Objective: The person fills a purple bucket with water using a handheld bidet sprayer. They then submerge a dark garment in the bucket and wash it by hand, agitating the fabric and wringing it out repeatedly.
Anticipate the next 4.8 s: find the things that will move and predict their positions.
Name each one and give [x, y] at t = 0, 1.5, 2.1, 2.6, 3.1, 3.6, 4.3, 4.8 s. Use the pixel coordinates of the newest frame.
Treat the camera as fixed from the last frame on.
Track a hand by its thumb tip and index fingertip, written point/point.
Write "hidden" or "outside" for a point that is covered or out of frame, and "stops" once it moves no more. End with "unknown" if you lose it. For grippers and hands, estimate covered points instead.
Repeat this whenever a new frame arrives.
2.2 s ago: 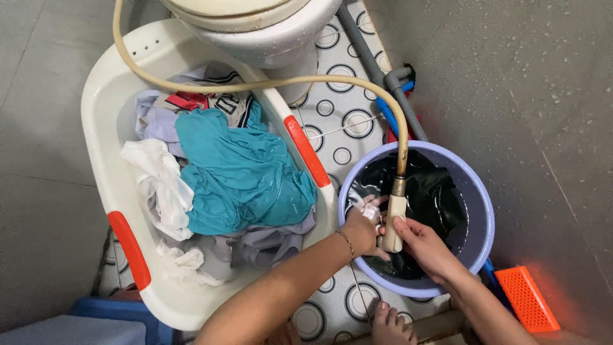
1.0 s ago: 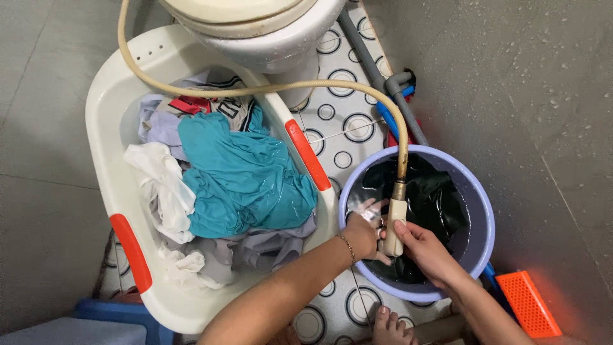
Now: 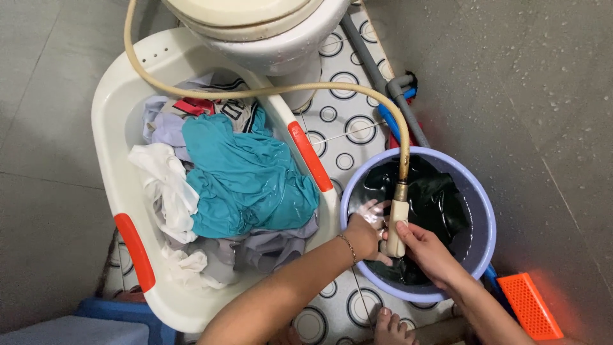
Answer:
cream bidet sprayer with hose: [398, 224] [414, 221] [376, 242] [286, 289] [295, 268] [266, 257] [254, 267] [254, 267]
dark green garment: [425, 207] [429, 203] [396, 206] [396, 206] [396, 206] [396, 206] [408, 209] [412, 204]
left hand: [388, 269]/[396, 228] [400, 269]/[405, 227] [211, 229]/[240, 217] outside/[44, 283] [98, 285]/[78, 283] [101, 286]/[68, 288] [378, 261]/[390, 213] [363, 242]/[379, 223]
right hand: [399, 224]/[383, 233] [399, 234]/[400, 225] [356, 262]/[357, 250] [272, 303]/[268, 298] [291, 289]/[278, 265] [318, 272]/[306, 259] [398, 279]/[378, 224] [395, 267]/[375, 219]

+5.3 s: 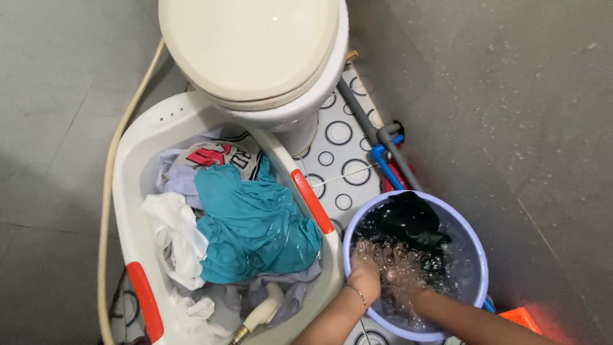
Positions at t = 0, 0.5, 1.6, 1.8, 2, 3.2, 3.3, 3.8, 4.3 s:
dark green garment: [406, 240] [402, 254] [409, 253] [405, 255] [410, 255] stops
left hand: [372, 294]/[366, 273] [379, 270]/[378, 269] [387, 261]/[388, 231] [385, 257]/[380, 239] [383, 244]/[383, 227] [385, 246]/[384, 226] [369, 246]/[388, 230] [385, 256]/[394, 262] [387, 259]/[397, 259]
right hand: [389, 286]/[377, 252] [400, 264]/[407, 259] [379, 303]/[371, 299] [375, 302]/[367, 301] [372, 304]/[368, 306] [551, 198]/[430, 192] [526, 200]/[411, 195] [422, 245]/[343, 257] [412, 286]/[351, 258]

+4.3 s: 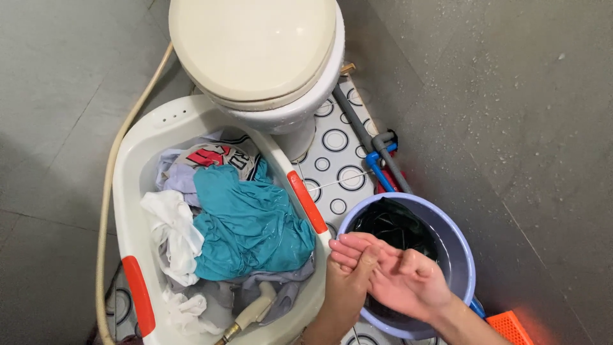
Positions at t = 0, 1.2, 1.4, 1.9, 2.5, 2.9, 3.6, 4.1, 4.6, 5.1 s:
dark green garment: [397, 233] [397, 233] [397, 233] [397, 233] [405, 252] [399, 245] [390, 255] [386, 262] [389, 260] [384, 257]
left hand: [375, 245]/[385, 245] [404, 282]/[411, 256] [398, 279]/[408, 267] [384, 264]/[398, 252] [382, 289]/[397, 234] [378, 291]/[383, 239] [375, 293]/[362, 285] [376, 297]/[364, 269] [369, 287]/[368, 273] [361, 294]/[359, 292]
right hand: [397, 264]/[340, 240] [394, 316]/[335, 291] [377, 300]/[338, 278] [395, 241]/[379, 230] [371, 292]/[378, 282] [377, 302]/[366, 268] [383, 295]/[379, 244] [401, 309]/[397, 247] [405, 288]/[382, 243] [392, 280]/[380, 242]

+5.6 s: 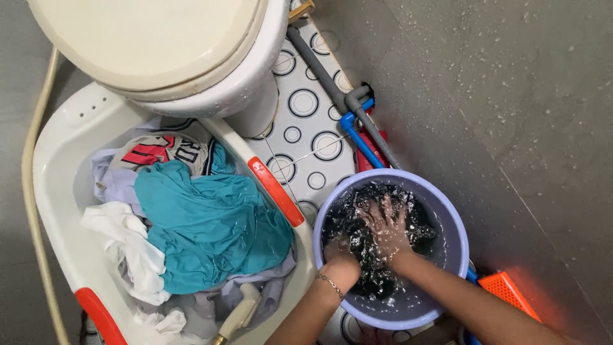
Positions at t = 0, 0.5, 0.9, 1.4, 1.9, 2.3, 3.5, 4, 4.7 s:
left hand: [360, 257]/[353, 256] [355, 255]/[351, 257] [355, 254]/[351, 256] [358, 253]/[353, 254] [359, 253]/[355, 253] [361, 253]/[356, 252] [355, 257]/[351, 254] [369, 271]/[359, 262] [356, 250]/[353, 257]

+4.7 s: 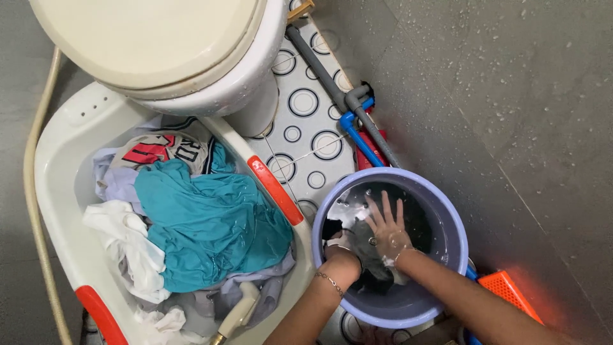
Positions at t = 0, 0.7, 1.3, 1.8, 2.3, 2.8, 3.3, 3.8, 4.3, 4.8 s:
dark green garment: [370, 249] [359, 247] [394, 235] [403, 215] [350, 242] [373, 220] [371, 221] [370, 223] [373, 232] [373, 232]
left hand: [356, 248]/[352, 255] [341, 228]/[349, 225] [363, 230]/[399, 187] [345, 226]/[347, 205] [310, 288]/[295, 289] [249, 317]/[252, 292] [248, 325]/[256, 300] outside/[231, 333] [237, 339]/[248, 318] [242, 341]/[251, 325]
right hand: [379, 237]/[363, 211] [379, 268]/[368, 223] [409, 225]/[414, 232] [490, 219]/[487, 190] [346, 272]/[344, 286] [333, 227]/[325, 238] [327, 221]/[326, 233] [342, 235]/[329, 250] outside [336, 248]/[323, 258]

